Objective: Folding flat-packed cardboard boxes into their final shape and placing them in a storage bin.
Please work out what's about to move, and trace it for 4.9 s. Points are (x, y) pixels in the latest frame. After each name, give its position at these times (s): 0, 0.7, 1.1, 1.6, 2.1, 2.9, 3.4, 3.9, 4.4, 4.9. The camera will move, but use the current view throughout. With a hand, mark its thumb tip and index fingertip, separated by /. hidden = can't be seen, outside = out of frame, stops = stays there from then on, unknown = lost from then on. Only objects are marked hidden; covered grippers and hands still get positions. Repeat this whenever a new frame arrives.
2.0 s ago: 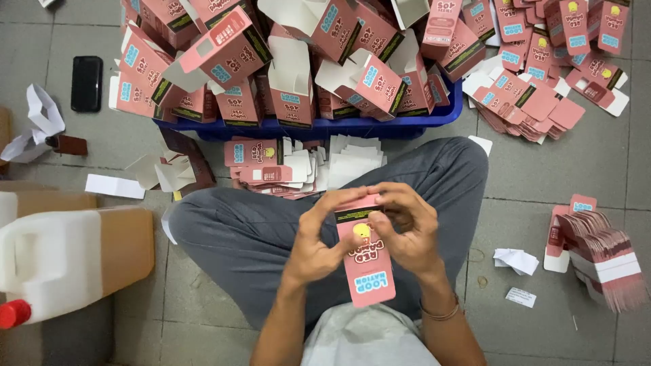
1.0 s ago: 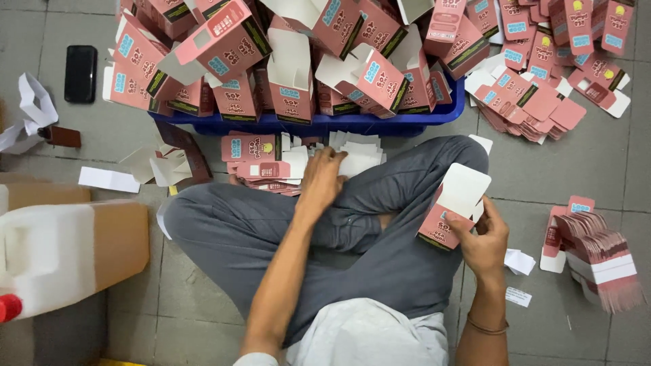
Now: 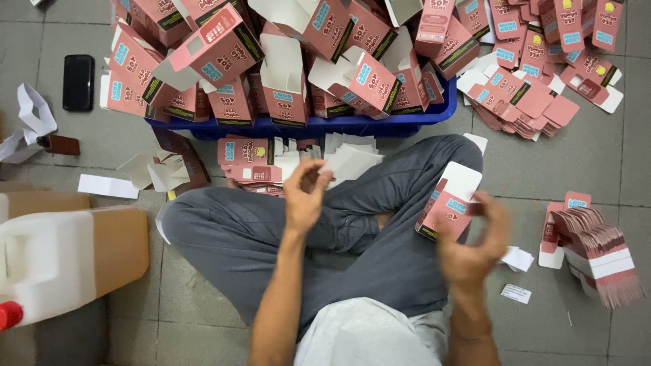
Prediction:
pink cardboard box: (446, 208) (454, 209) (454, 209) (441, 206) (383, 217) (380, 227) (377, 233) (399, 227) (401, 229) (402, 220)
white cardboard insert: (348, 163) (401, 223) (364, 218) (358, 215) (359, 229) (375, 224) (381, 239) (407, 241) (394, 241) (402, 231)
left hand: (331, 171)/(327, 161) (381, 244)/(367, 199) (346, 240)/(343, 201) (335, 229)/(338, 198) (345, 251)/(327, 200) (381, 243)/(385, 208) (385, 275)/(392, 235) (411, 264)/(409, 241) (402, 254)/(405, 242) (405, 244)/(411, 222)
right hand: (426, 211)/(474, 188) (379, 239)/(384, 178) (434, 224)/(488, 202) (407, 218)/(450, 201) (364, 239)/(391, 204) (360, 242)/(382, 208) (358, 248)/(376, 213) (373, 258)/(393, 213) (368, 260)/(399, 216) (383, 248)/(397, 209)

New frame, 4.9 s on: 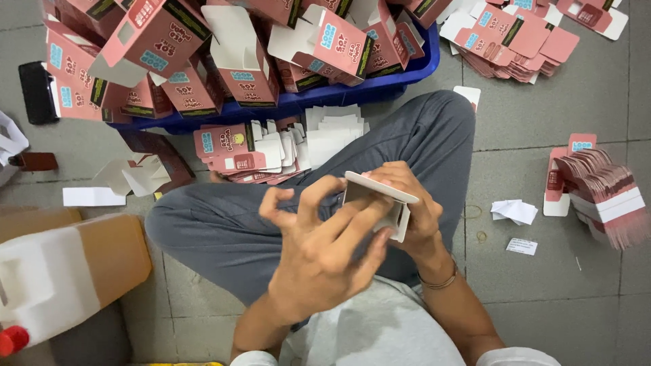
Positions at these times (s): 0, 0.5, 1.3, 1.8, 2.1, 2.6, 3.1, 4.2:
pink cardboard box: (378, 205) (377, 203) (363, 204) (375, 200) (372, 195) (372, 198) (379, 190) (343, 216)
white cardboard insert: (381, 216) hidden hidden hidden hidden hidden hidden (346, 208)
left hand: (386, 229)/(390, 204) (370, 225)/(394, 197) (367, 231)/(369, 201) (385, 237)/(383, 190) (394, 238)/(380, 195) (377, 224)/(375, 205) (377, 234)/(384, 192) (345, 243)/(332, 191)
right hand: (367, 232)/(378, 186) (356, 212)/(379, 185) (357, 213)/(373, 190) (364, 223)/(382, 185) (370, 215)/(387, 190) (370, 205)/(391, 197) (372, 198)/(392, 197) (342, 239)/(374, 146)

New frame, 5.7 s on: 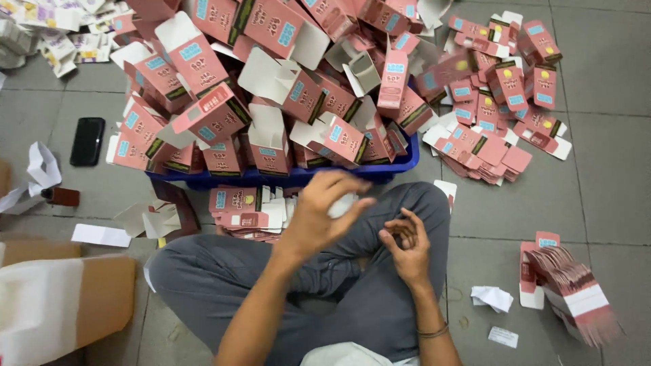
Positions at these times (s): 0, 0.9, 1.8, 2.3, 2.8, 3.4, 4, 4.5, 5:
pink cardboard box: (237, 200) (235, 197) (323, 229) (341, 226) (356, 237) (340, 270) (334, 272) (333, 272) (337, 280)
left hand: (370, 203)/(369, 191) (262, 210)/(269, 189) (341, 255)/(323, 200) (371, 235)/(326, 210) (345, 247)/(347, 217) (327, 256)/(326, 246) (329, 251)/(324, 246) (327, 241)/(327, 240) (331, 247)/(333, 242)
right hand: (379, 235)/(402, 210) (384, 234)/(390, 224) (353, 252)/(368, 218) (345, 242)/(373, 225) (354, 258)/(375, 214) (341, 274)/(346, 236) (337, 276)/(348, 250) (334, 277)/(348, 238) (344, 268)/(356, 249)

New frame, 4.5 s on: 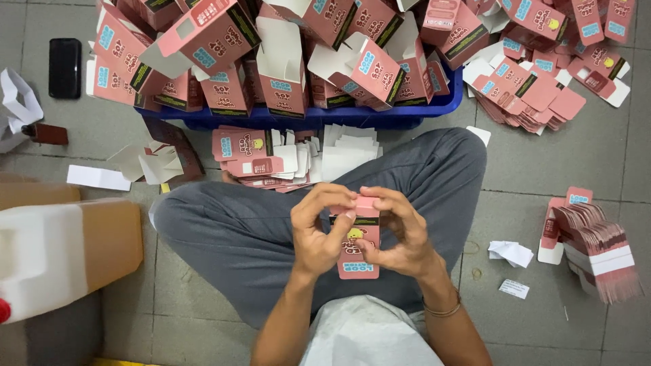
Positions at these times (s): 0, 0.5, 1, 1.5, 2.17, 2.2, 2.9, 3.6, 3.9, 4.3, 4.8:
pink cardboard box: (357, 239) (360, 247) (383, 221) (423, 206) (448, 212) (448, 211) (452, 209) (452, 209) (452, 209) (450, 215) (390, 203)
white cardboard insert: hidden hidden hidden (350, 159) (351, 159) (351, 159) (349, 169) (368, 180) (347, 175) (329, 184) (348, 204)
left hand: (355, 208)/(356, 206) (361, 215)/(363, 209) (362, 267)/(367, 181) (398, 231)/(397, 195) (334, 174)/(336, 160) (335, 173)/(336, 161) (344, 188)/(340, 181) (357, 189)/(344, 154) (344, 184)/(333, 159) (314, 185)/(316, 145) (343, 223)/(339, 172)
right hand: (357, 242)/(376, 202) (368, 233)/(382, 214) (392, 191)/(392, 160) (418, 231)/(436, 200) (458, 202)/(509, 188) (458, 202)/(509, 188) (332, 194)/(361, 164) (347, 184)/(374, 167) (351, 204)/(404, 163) (434, 221)/(481, 215) (374, 224)/(410, 197)

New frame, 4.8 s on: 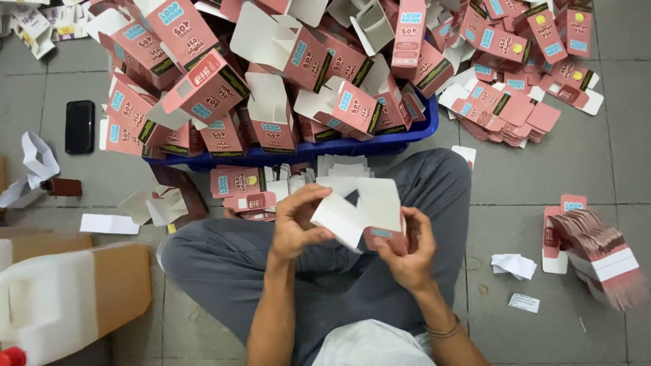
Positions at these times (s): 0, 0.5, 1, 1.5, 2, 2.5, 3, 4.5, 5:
pink cardboard box: (382, 219) (363, 228) (372, 220) (378, 221) (365, 219) (353, 215) (182, 9) hidden hidden
white cardboard insert: (339, 219) (350, 225) (371, 219) (378, 227) (359, 226) hidden hidden hidden hidden
left hand: (338, 238)/(331, 192) (361, 251)/(347, 208) (391, 258)/(386, 215) (392, 252)/(393, 215) (353, 251)/(334, 192) (340, 250)/(327, 197) (171, 52)/(119, 5) (268, 181)/(269, 161) (275, 191)/(270, 156)
right hand: (370, 239)/(401, 211) (350, 250)/(381, 218) (365, 268)/(389, 214) (363, 262)/(395, 218) (359, 250)/(388, 208) (350, 245)/(371, 197) (399, 197)/(400, 178) (388, 197)/(391, 191) (382, 199)/(389, 187)

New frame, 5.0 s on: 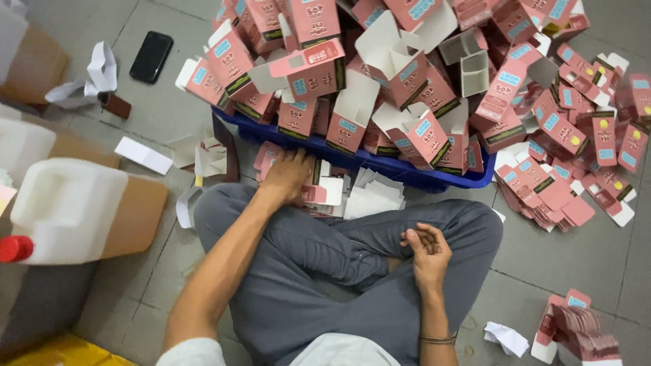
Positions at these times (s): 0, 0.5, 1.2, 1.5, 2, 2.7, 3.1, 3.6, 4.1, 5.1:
pink cardboard box: (283, 166) (367, 197) (385, 206) (386, 226) (382, 236) (374, 260) stops
left hand: (302, 194)/(309, 160) (369, 222)/(368, 184) (388, 223)/(371, 194) (385, 225)/(388, 201) (379, 225)/(380, 209) (374, 231)/(368, 224) (379, 229)/(378, 202) (382, 223)/(381, 215) (379, 224)/(385, 219) (384, 223)/(391, 219)
right hand: (409, 233)/(417, 224) (398, 235)/(406, 225) (373, 228)/(394, 208) (397, 232)/(404, 208) (374, 237)/(392, 210) (371, 242)/(380, 225) (377, 241)/(385, 223) (375, 243)/(395, 223) (374, 243)/(390, 219) (377, 240)/(389, 223)

